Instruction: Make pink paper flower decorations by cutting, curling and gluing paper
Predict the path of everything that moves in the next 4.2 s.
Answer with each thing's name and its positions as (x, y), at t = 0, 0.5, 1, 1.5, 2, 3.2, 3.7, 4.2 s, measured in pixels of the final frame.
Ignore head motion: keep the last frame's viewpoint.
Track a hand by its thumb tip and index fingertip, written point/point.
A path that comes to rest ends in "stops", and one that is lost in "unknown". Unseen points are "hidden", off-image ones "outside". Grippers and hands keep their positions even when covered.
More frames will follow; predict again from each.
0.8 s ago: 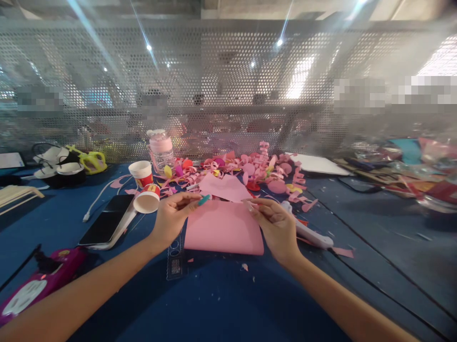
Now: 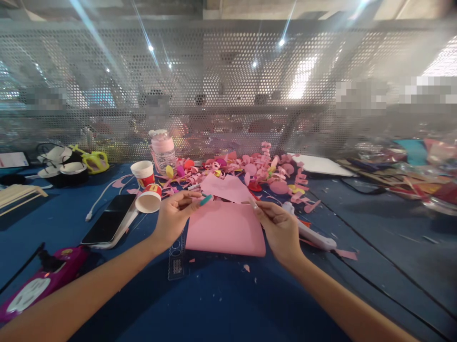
folded pink paper sheet: (225, 228) (225, 227) (224, 218) (227, 254) (229, 275) (227, 277) (232, 271) (227, 277)
left hand: (205, 201)/(202, 196) (205, 202)/(202, 201) (204, 202)/(203, 198) (207, 268)/(206, 272) (202, 304)/(209, 304) (206, 298)/(218, 277) (203, 291)/(228, 275) (200, 296)/(220, 262)
right hand: (252, 205)/(250, 204) (252, 205)/(251, 209) (252, 205)/(250, 207) (260, 265)/(264, 274) (265, 292)/(271, 298) (261, 300)/(235, 285) (245, 286)/(237, 278) (248, 279)/(219, 250)

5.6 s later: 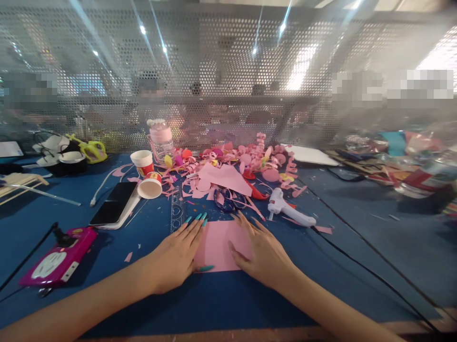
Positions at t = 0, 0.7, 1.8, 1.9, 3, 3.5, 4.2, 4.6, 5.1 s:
folded pink paper sheet: (220, 245) (217, 246) (216, 216) (217, 189) (225, 202) stops
left hand: (204, 261)/(207, 229) (203, 260)/(206, 229) (207, 202)/(211, 201) (202, 189)/(208, 187) (213, 187)/(211, 180) (208, 181)/(207, 179) stops
right hand: (234, 242)/(237, 213) (219, 250)/(222, 212) (259, 212)/(257, 194) (265, 194)/(258, 182) (249, 188)/(242, 190) (249, 188)/(244, 187) (248, 189)/(245, 190) (249, 189)/(245, 189) (250, 188)/(246, 187)

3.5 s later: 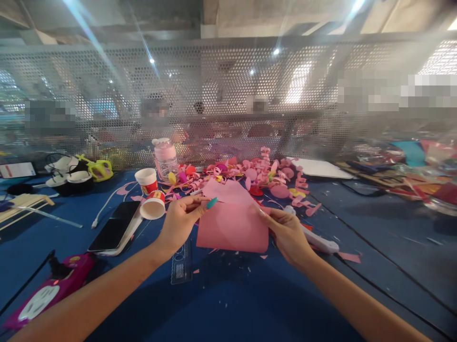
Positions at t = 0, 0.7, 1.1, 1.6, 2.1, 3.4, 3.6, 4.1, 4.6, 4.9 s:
right hand: (257, 210)/(251, 209) (256, 212)/(252, 212) (256, 211)/(252, 211) (258, 211)/(253, 208) (259, 211)/(253, 216) (259, 210)/(258, 223) (260, 209)/(259, 222) (260, 210)/(260, 221) (259, 210)/(255, 216) (259, 210)/(255, 213)

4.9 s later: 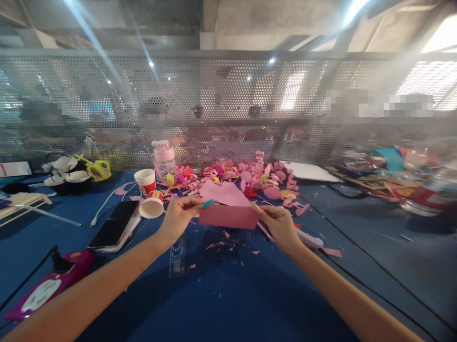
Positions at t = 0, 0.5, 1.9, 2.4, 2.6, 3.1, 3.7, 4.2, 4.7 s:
folded pink paper sheet: (228, 217) (227, 263) (229, 279) (227, 277) (227, 278) (224, 277) (225, 278) (228, 277) (218, 252)
left hand: (208, 206)/(207, 203) (203, 281)/(206, 285) (211, 302)/(238, 284) (211, 300)/(222, 258) (210, 298)/(219, 253) (213, 299)/(212, 247) (212, 295)/(225, 254) (209, 291)/(221, 253) (209, 280)/(216, 244)
right hand: (251, 208)/(248, 211) (258, 274)/(252, 272) (250, 282)/(231, 272) (235, 271)/(219, 246) (233, 269)/(218, 245) (237, 270)/(221, 242) (235, 266)/(227, 234) (242, 265)/(242, 233) (251, 246)/(248, 232)

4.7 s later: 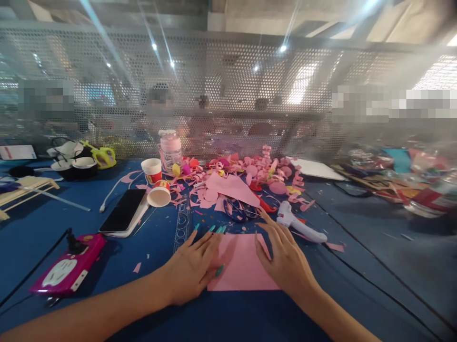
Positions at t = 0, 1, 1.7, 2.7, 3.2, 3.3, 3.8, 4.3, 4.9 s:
folded pink paper sheet: (241, 262) (241, 262) (241, 262) (241, 262) (241, 262) (241, 262) (241, 262) (228, 226) (219, 228)
clear plastic ruler: (183, 225) (190, 225) (187, 220) (192, 233) (195, 220) (195, 220) (193, 229) stops
pink pencil: hidden hidden hidden (251, 188) (225, 214) (223, 215) (234, 208) (252, 216) (263, 211)
left hand: (218, 267)/(225, 235) (193, 226)/(186, 202) (188, 213)/(177, 194) (193, 217)/(192, 203) (211, 234)/(213, 221) (207, 231)/(208, 232) (189, 208)/(188, 190) (208, 230)/(204, 206) (201, 215)/(205, 207)
right hand: (260, 238)/(257, 225) (259, 209)/(263, 201) (262, 193)/(254, 195) (235, 216)/(227, 187) (224, 249)/(210, 203) (221, 247)/(209, 203) (224, 243)/(229, 220) (238, 204)/(249, 212) (248, 208)/(261, 216)

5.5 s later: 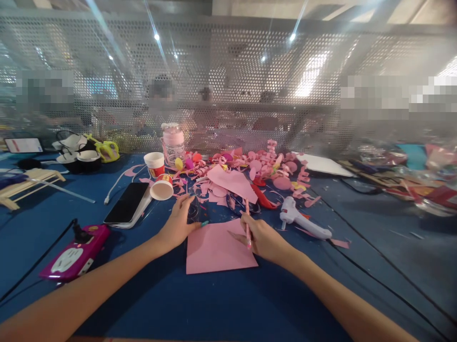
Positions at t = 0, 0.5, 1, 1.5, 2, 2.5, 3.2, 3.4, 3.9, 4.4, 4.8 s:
clear plastic ruler: (193, 209) (199, 204) (202, 176) (230, 272) (228, 276) (229, 270) (228, 260) (231, 257) stops
pink pencil: (248, 223) (263, 207) (242, 231) (259, 224) (247, 227) (251, 228) (291, 224) (288, 219) (276, 208) (280, 215) (255, 217)
left hand: (200, 220)/(196, 197) (201, 215)/(192, 189) (190, 187)/(190, 173) (215, 267)/(227, 235) (221, 263)/(224, 221) (235, 278)/(223, 220) (230, 273)/(227, 223) (233, 274)/(232, 223) stops
right hand: (235, 233)/(246, 232) (239, 234)/(251, 220) (234, 261)/(222, 222) (245, 227)/(236, 212) (236, 241)/(225, 220) (243, 239)/(228, 224) (277, 202)/(265, 217) (275, 201)/(265, 214) (289, 198)/(265, 201) (274, 200)/(257, 203) (247, 219)/(239, 207)

